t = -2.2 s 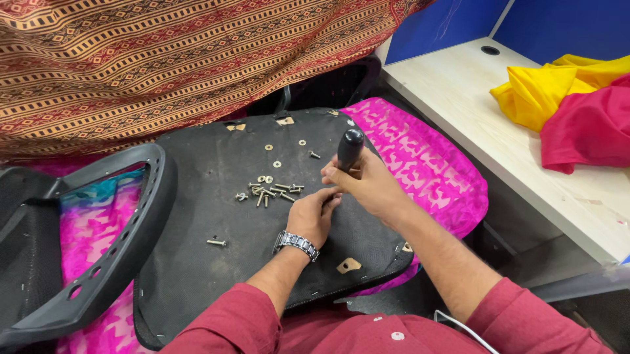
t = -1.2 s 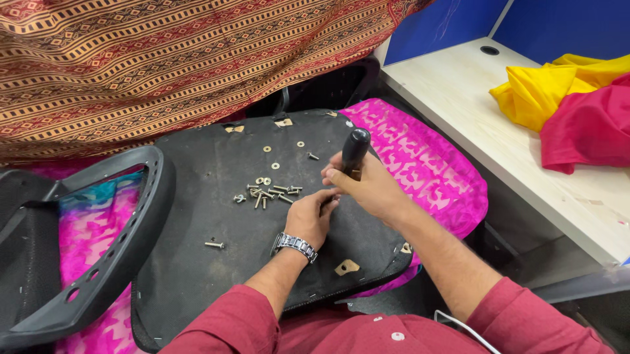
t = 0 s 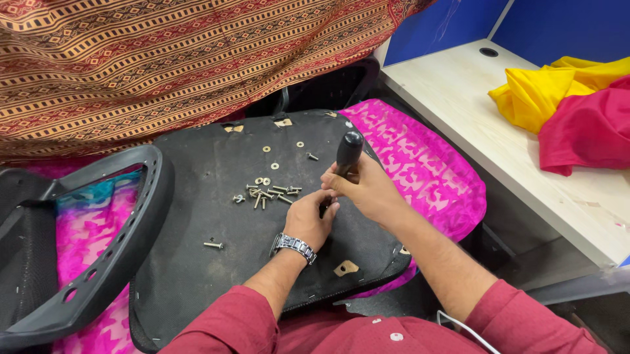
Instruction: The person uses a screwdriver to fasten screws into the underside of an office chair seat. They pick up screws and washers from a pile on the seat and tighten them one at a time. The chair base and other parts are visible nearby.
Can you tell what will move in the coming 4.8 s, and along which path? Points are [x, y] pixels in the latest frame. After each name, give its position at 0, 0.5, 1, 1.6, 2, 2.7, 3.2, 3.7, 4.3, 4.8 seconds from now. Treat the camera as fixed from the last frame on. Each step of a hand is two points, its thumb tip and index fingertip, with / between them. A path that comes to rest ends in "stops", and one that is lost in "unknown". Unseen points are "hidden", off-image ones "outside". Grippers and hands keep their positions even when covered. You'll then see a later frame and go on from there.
right hand: [328, 176]/[334, 168] [329, 179]/[328, 163] [328, 174]/[329, 170] [329, 175]/[327, 171] [326, 177]/[328, 167] [328, 174]/[333, 167] [330, 180]/[321, 168] [326, 178]/[331, 166] [327, 179]/[326, 169] [331, 172]/[334, 165]

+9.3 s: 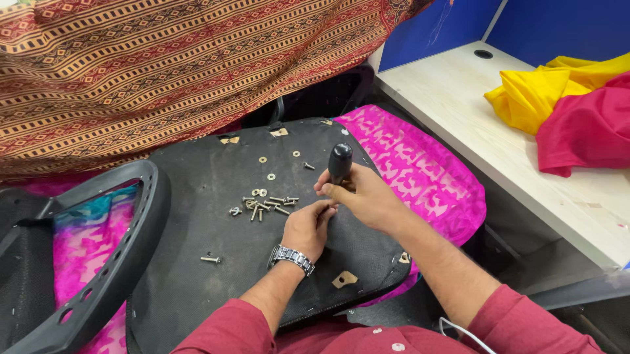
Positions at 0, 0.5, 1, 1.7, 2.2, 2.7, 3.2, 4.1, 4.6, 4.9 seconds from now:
right hand: [319, 188]/[318, 180] [321, 188]/[326, 171] [325, 190]/[326, 184] [326, 189]/[334, 177] [325, 190]/[326, 174] [323, 189]/[318, 176] [322, 194]/[319, 185] stops

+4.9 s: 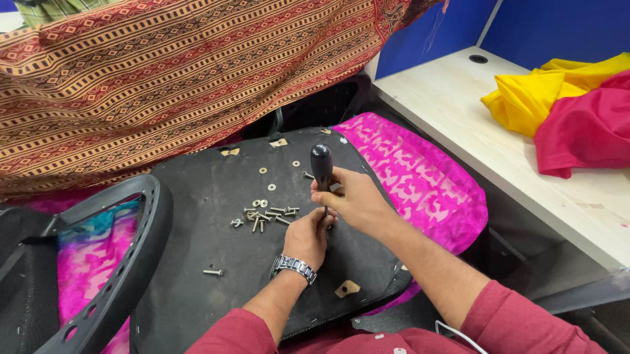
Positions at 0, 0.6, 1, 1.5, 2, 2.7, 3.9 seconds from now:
black-handled screwdriver: [323, 179] [322, 177] [332, 178] [362, 188] [356, 185] [340, 209] [343, 208]
left hand: [330, 215]/[332, 214] [327, 214]/[331, 213] [332, 216]/[331, 210] [332, 216]/[333, 209] [331, 226]/[336, 214] [285, 214]/[285, 205] [300, 233]/[299, 220]
right hand: [315, 198]/[317, 191] [316, 198]/[318, 188] [325, 195]/[319, 182] [338, 195]/[344, 194] [342, 186]/[348, 193] [328, 216]/[333, 219] [330, 213]/[334, 217]

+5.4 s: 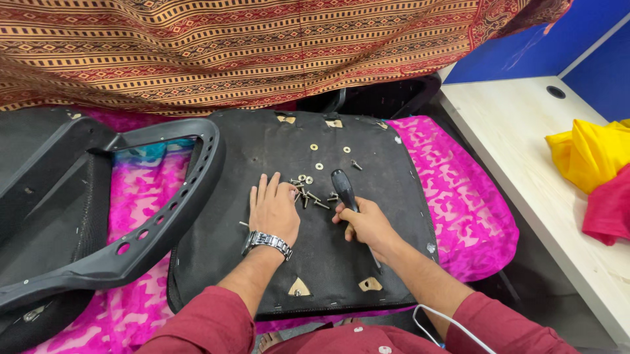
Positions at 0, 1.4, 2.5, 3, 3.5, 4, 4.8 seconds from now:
black-handled screwdriver: [350, 204] [356, 205] [295, 203] [288, 170] [280, 166] [273, 166] [269, 162]
silver screw with washer: [245, 224] hidden [251, 206] [257, 215] hidden hidden hidden
pile of silver screws: [300, 193] [327, 186] [304, 191] stops
left hand: [292, 192]/[292, 188] [329, 194]/[326, 188] [248, 210]/[251, 202] [255, 214]/[257, 209] [255, 215]/[254, 204] [256, 214]/[251, 211] [254, 213]/[250, 203]
right hand: [341, 211]/[338, 212] [345, 212]/[344, 211] [283, 209]/[280, 206] [274, 172]/[278, 167] [264, 170]/[270, 162] [251, 175]/[264, 165] [255, 174]/[257, 159]

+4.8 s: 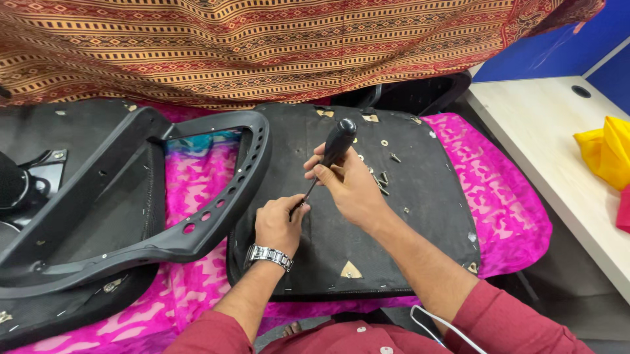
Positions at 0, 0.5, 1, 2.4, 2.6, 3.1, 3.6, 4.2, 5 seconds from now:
black-handled screwdriver: [331, 157] [325, 157] [315, 159] [315, 158] [314, 163] [308, 163] stops
right hand: [318, 168]/[319, 154] [312, 168]/[316, 156] [303, 175]/[307, 158] [302, 173]/[298, 157] [299, 177]/[306, 164] [291, 180]/[289, 167] [296, 180]/[306, 161] [294, 182]/[300, 170] [294, 181]/[292, 164]

